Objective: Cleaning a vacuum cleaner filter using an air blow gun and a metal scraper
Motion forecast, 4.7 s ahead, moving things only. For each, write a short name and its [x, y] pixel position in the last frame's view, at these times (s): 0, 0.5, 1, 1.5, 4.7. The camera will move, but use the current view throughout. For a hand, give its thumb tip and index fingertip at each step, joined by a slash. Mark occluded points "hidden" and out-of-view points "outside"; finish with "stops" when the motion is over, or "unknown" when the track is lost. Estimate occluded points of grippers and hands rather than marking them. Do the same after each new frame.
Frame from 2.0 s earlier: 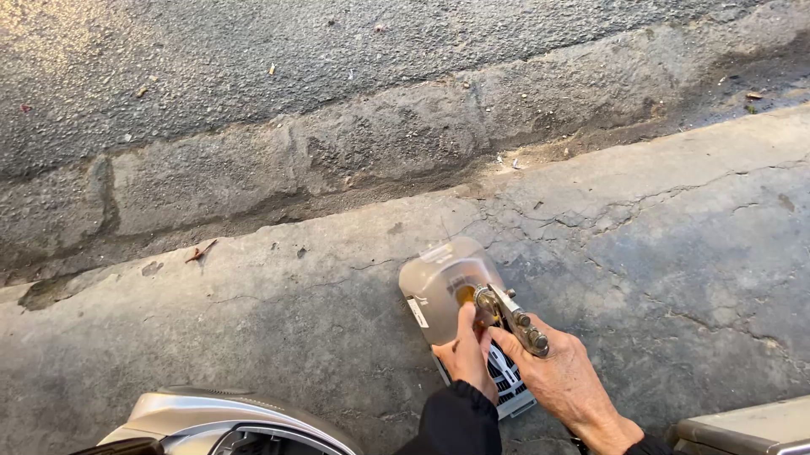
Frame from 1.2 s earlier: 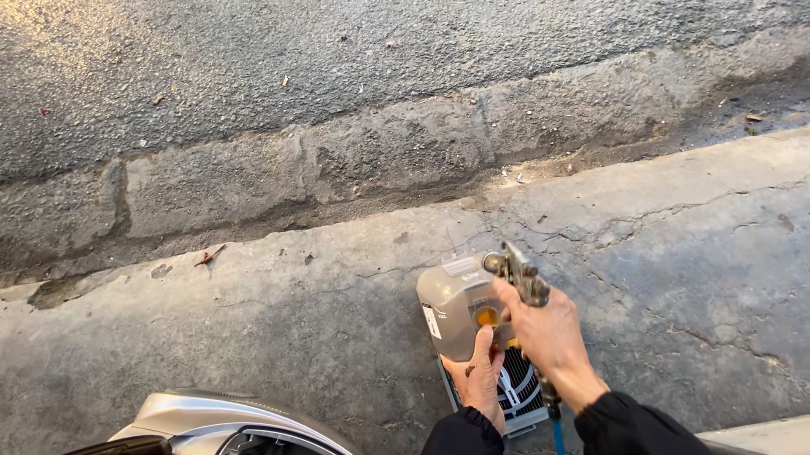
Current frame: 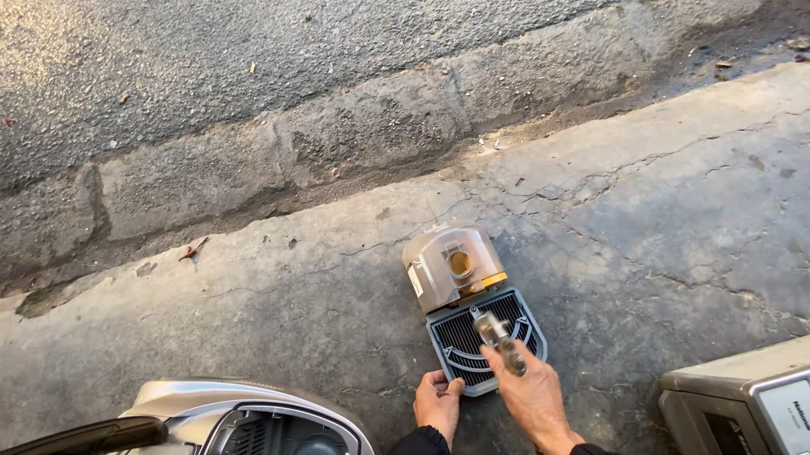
vacuum dust container with hinged pleated filter: [471, 307] [469, 306] [467, 305] [472, 305] [474, 286]
metal air blow gun: [500, 341] [548, 328] [541, 340] [522, 421] outside
left hand: [459, 380]/[450, 378] [456, 376]/[451, 374] [455, 373]/[446, 373] [456, 375]/[449, 372] [409, 215]/[401, 219]
right hand: [485, 354]/[499, 364] [532, 336]/[547, 344] [523, 354]/[538, 369] [511, 432]/[525, 430] outside

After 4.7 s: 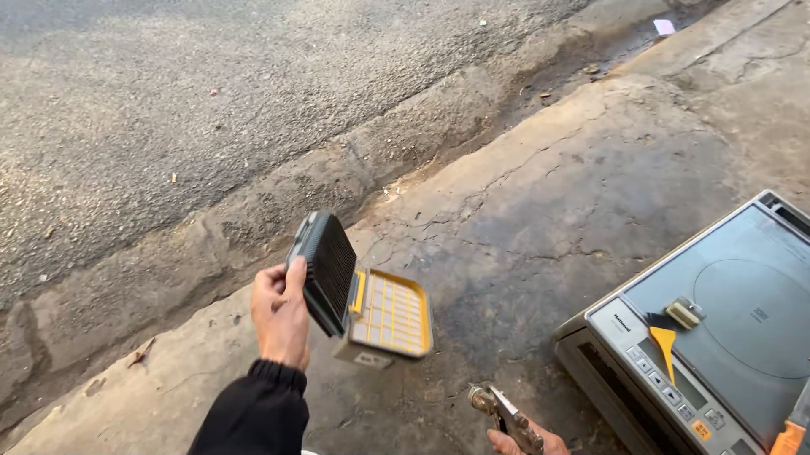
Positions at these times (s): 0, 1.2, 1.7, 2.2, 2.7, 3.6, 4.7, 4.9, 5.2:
vacuum dust container with hinged pleated filter: [357, 297] [338, 350] [339, 362] [359, 364] [357, 363] [365, 379] [367, 391] stops
metal air blow gun: [506, 417] [466, 367] [459, 380] [460, 386] [470, 398] [511, 436] stops
left hand: [294, 260]/[293, 265] [258, 378]/[261, 382] [252, 400]/[257, 399] [283, 411]/[279, 398] [290, 404]/[295, 396] [311, 409]/[289, 384] [319, 428]/[299, 398] [318, 429]/[299, 401] [324, 429]/[306, 405]
right hand: [490, 428]/[494, 417] [453, 380]/[454, 403] [445, 394]/[447, 425] [447, 402]/[449, 430] [457, 417]/[463, 442] outside/[516, 431] [505, 452]/[519, 438] [506, 453]/[518, 434] [502, 449]/[512, 437]

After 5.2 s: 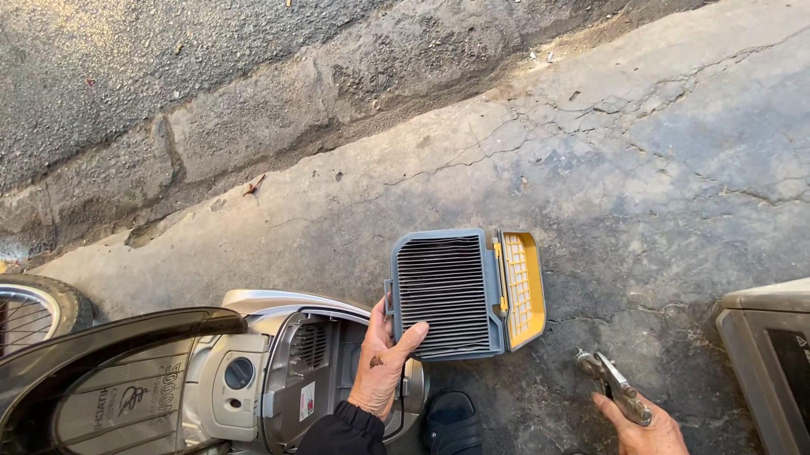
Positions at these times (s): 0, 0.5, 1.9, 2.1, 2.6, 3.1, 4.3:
vacuum dust container with hinged pleated filter: [473, 293] [480, 279] [473, 131] stops
metal air blow gun: [615, 385] [628, 370] [576, 172] [558, 176] [533, 185] [533, 175] [541, 186]
left hand: [422, 325]/[404, 290] [430, 283]/[432, 279] [486, 191]/[459, 217] [488, 196]/[456, 221] [491, 193]/[474, 211] [494, 193]/[472, 212] [496, 187]/[486, 195]
right hand: [597, 395]/[611, 386] [606, 379]/[605, 408] [551, 186]/[561, 228] [533, 193]/[547, 225] [514, 197]/[524, 210] [513, 186]/[528, 191] [522, 198]/[526, 208]

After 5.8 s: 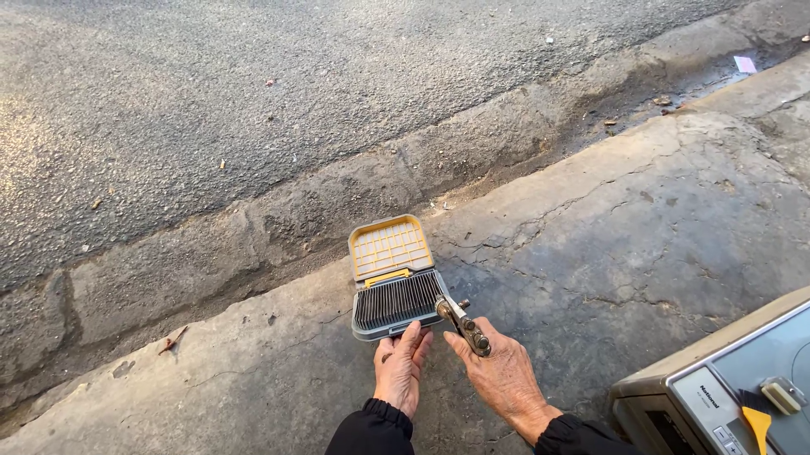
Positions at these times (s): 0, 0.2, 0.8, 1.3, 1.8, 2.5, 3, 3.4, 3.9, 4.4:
metal air blow gun: [463, 325] [465, 324] [466, 318] [455, 325] [433, 327] [421, 330] [436, 329] [441, 333] [426, 341] [420, 343]
left hand: [413, 323]/[406, 323] [413, 324]/[405, 322] [411, 325]/[404, 326] [406, 322]/[398, 322] [394, 323]/[406, 321] [396, 321]/[405, 324] [385, 329]/[395, 326] [386, 335]/[398, 337] [389, 338]/[403, 335] [392, 333]/[400, 337]
right hand: [450, 337]/[459, 333] [451, 336]/[466, 339] [452, 331]/[465, 333] [444, 338]/[457, 339] [423, 341]/[434, 334] [411, 345]/[425, 341] [423, 344]/[433, 347] [430, 347]/[439, 354] [415, 357]/[427, 348] [409, 362]/[426, 356]

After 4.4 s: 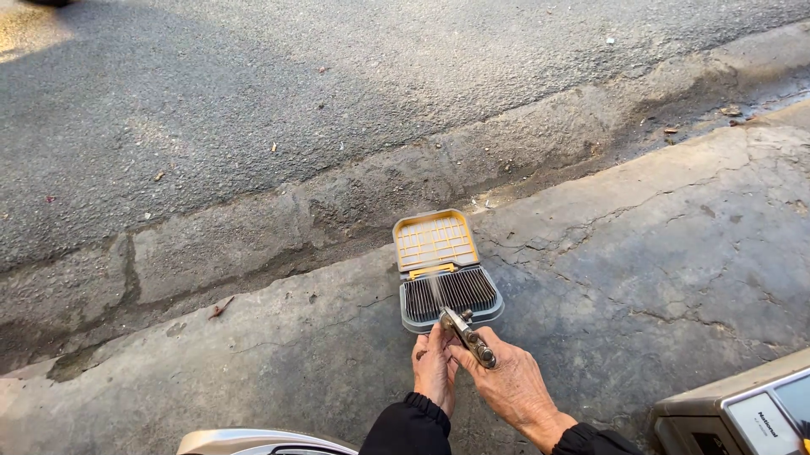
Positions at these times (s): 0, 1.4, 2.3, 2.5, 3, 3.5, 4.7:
metal air blow gun: [467, 336] [462, 333] [460, 334] [464, 330] [453, 334] [443, 328] [468, 319]
left hand: [437, 323]/[444, 329] [418, 324]/[440, 316] [422, 327]/[434, 321] [422, 327]/[434, 324] [425, 327]/[436, 323] [427, 327]/[438, 319] [429, 333]/[447, 328]
right hand: [456, 353]/[472, 349] [449, 350]/[468, 350] [449, 349]/[458, 349] [451, 346]/[456, 342] [443, 349]/[452, 352] [433, 343]/[439, 338] [455, 337]/[464, 338]

